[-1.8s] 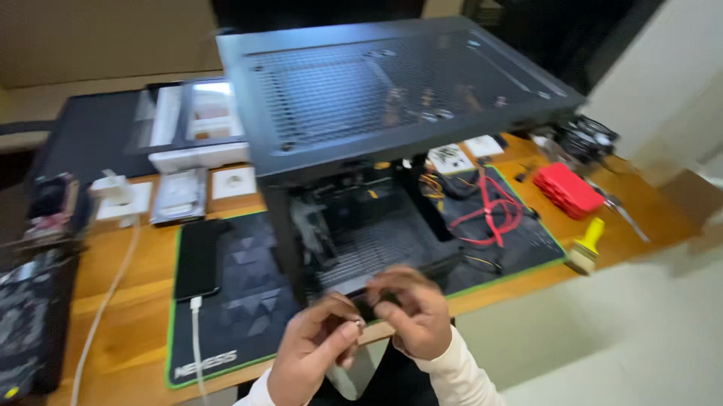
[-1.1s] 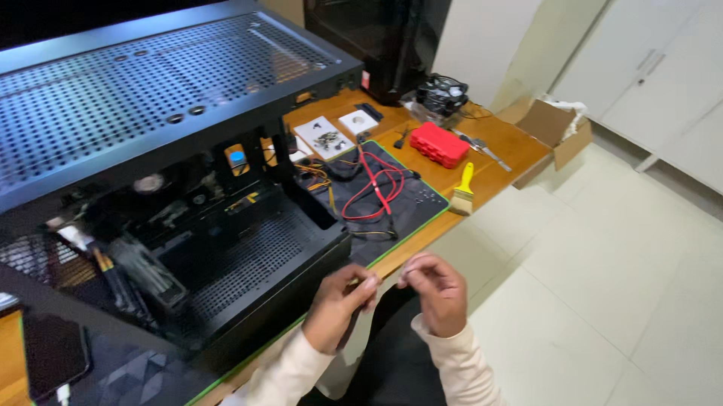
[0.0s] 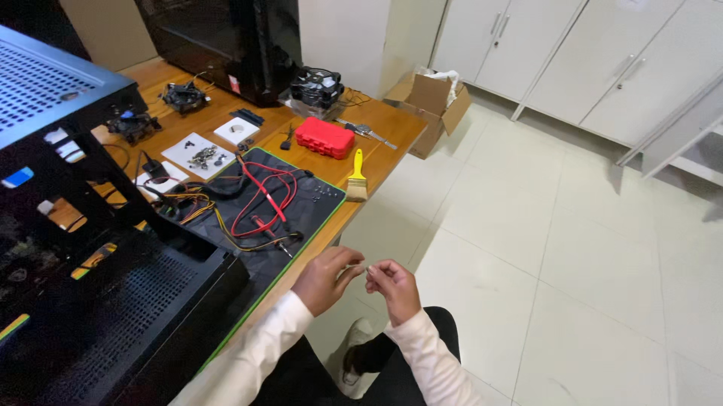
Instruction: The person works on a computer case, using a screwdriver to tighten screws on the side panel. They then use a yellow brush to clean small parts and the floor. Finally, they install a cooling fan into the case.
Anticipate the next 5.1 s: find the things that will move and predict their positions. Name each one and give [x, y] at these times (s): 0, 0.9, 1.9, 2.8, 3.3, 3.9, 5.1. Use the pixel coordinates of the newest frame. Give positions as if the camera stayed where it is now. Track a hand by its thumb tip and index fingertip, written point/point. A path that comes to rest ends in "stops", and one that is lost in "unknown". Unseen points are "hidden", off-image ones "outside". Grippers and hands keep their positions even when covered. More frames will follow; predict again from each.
yellow-handled paintbrush: [357, 176] [357, 176] [397, 215] [461, 251] [460, 301] [436, 325] [411, 329]
small metal screw: [367, 267] [348, 220] [348, 223] hidden hidden hidden hidden
left hand: [360, 268]/[363, 261] [346, 223]/[346, 219] [347, 227]/[347, 223] [351, 226]/[351, 223] [356, 228]/[356, 226] [359, 226]/[359, 227] [287, 398]/[284, 391]
right hand: [371, 270]/[369, 270] [363, 183]/[369, 186] [374, 212]/[380, 201] [430, 243]/[431, 239] [436, 294]/[434, 294] [414, 323]/[409, 324] [387, 332]/[381, 339]

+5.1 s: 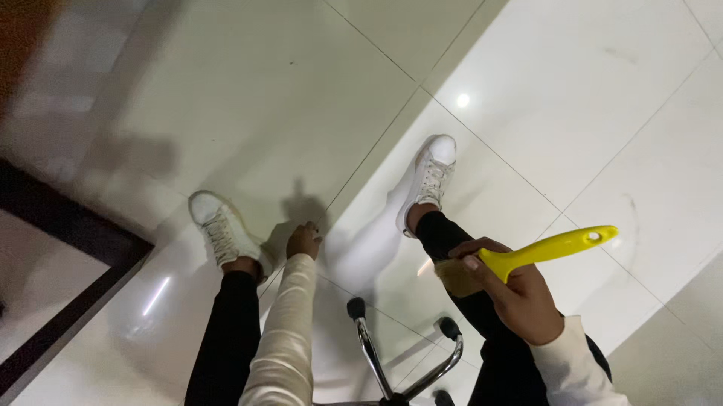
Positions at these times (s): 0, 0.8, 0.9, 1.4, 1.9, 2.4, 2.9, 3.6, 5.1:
yellow-handled paintbrush: [520, 258] [494, 263] [486, 269] [491, 200] [546, 151] outside outside outside outside
small metal screw: hidden hidden hidden hidden hidden outside [514, 30] [496, 21] [499, 28]
left hand: [320, 238]/[317, 229] [332, 223]/[333, 218] [342, 211]/[348, 214] [415, 165]/[414, 162] [528, 186]/[523, 188] outside [503, 34]/outside [499, 22]/outside [486, 32]/outside
right hand: [468, 258]/[452, 259] [448, 260]/[438, 257] [449, 262]/[430, 265] [454, 192]/[445, 202] [497, 146]/[485, 148] [603, 58]/[608, 34] [599, 14]/outside outside outside

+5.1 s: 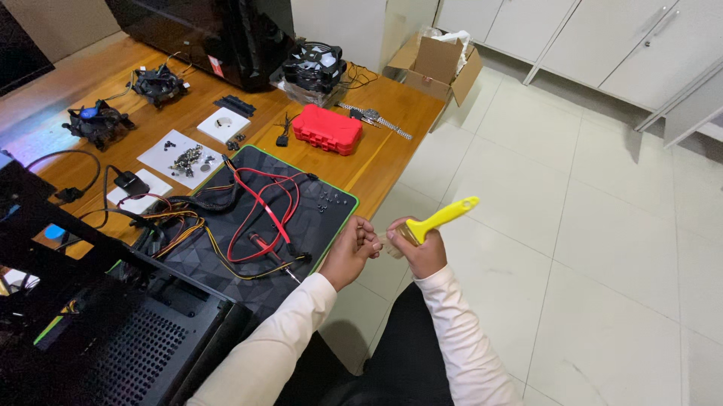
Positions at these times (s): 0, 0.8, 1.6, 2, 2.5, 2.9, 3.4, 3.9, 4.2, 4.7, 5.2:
yellow-handled paintbrush: [427, 224] [435, 243] [431, 239] [429, 231] [377, 173] [359, 173] stops
small metal screw: [378, 242] [379, 239] [378, 237] [376, 238] [375, 232] [371, 225] [361, 221] [362, 227] [367, 220] [347, 197] hidden
left hand: [375, 244]/[370, 231] [378, 242]/[378, 233] [377, 238]/[374, 232] [376, 239]/[373, 234] [378, 235]/[374, 227] [370, 228]/[368, 219] [363, 224]/[352, 217] [360, 229]/[355, 225] [361, 235]/[356, 230] [385, 266]/[379, 266] [384, 266]/[380, 266]
right hand: [393, 230]/[394, 224] [391, 235]/[393, 229] [391, 233]/[393, 228] [398, 227]/[396, 223] [374, 185]/[382, 178] [358, 185]/[356, 165] [362, 214]/[361, 216] [364, 227]/[362, 225] [364, 213]/[362, 211] [349, 198]/[349, 193] [349, 200]/[346, 196]

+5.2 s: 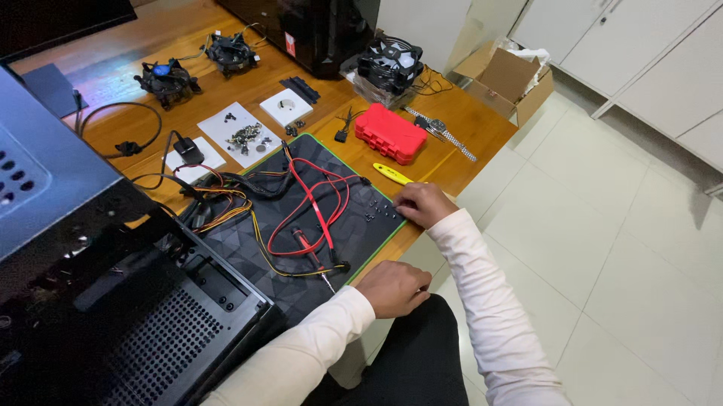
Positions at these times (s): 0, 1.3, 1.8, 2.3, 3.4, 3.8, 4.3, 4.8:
left hand: [425, 292]/[419, 290] [424, 294]/[415, 292] [361, 312]/[345, 326] outside outside outside outside outside
right hand: [397, 210]/[395, 206] [404, 212]/[406, 198] [366, 214]/[362, 202] outside/[140, 405] outside outside outside outside/[153, 386]

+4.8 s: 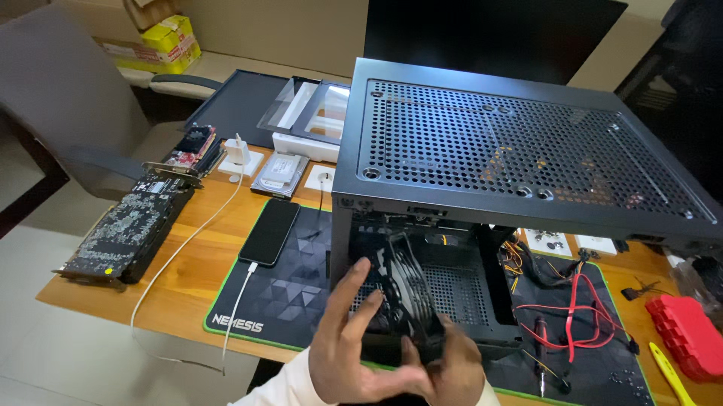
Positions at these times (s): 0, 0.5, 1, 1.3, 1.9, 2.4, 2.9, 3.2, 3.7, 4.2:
black case fan with white blades: [404, 288] [417, 337] [391, 328] [388, 323] [382, 317] [415, 319] [417, 323] [418, 319] [422, 311] [437, 327]
left hand: [424, 375]/[382, 305] [432, 395]/[394, 260] [411, 386]/[378, 260] [406, 383]/[382, 260] [405, 375]/[373, 251] [321, 372]/[360, 305] [362, 28]/[392, 92] [392, 45]/[400, 91] [311, 256]/[317, 276] [459, 274]/[429, 211]
right hand: [401, 348]/[435, 317] [444, 378]/[445, 358] [448, 224]/[432, 229] [447, 215]/[440, 204] outside/[395, 281] [446, 335]/[438, 300] [441, 340]/[431, 310] [438, 336]/[429, 311] [447, 325]/[438, 299] [438, 339]/[437, 315]

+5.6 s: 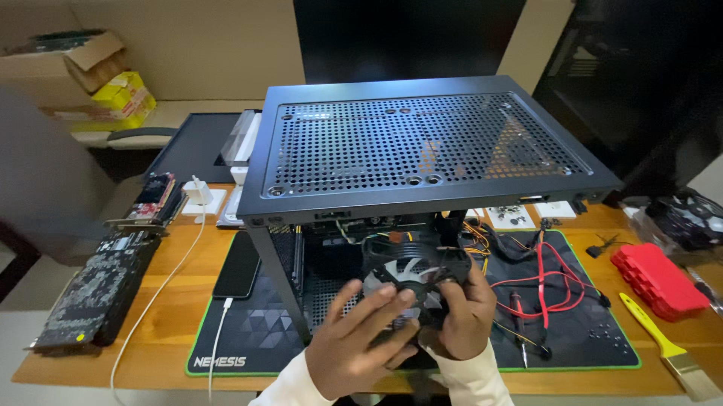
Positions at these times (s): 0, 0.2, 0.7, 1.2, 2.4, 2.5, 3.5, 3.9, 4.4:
black case fan with white blades: [413, 276] [416, 294] [439, 352] [405, 293] [396, 281] stops
left hand: [418, 349]/[417, 326] [413, 355]/[420, 317] outside/[411, 394] [384, 386]/[386, 341] [384, 368]/[386, 324] [376, 373]/[381, 331] [246, 302]/[232, 286] [244, 302]/[234, 287] [236, 294]/[237, 293]
right hand: [446, 278]/[442, 258] [446, 284]/[438, 283] [474, 340]/[469, 322] [429, 271]/[424, 265] [426, 260]/[428, 262] [428, 261]/[427, 260] [438, 271]/[436, 261] [438, 273]/[436, 262] [442, 274]/[440, 266]

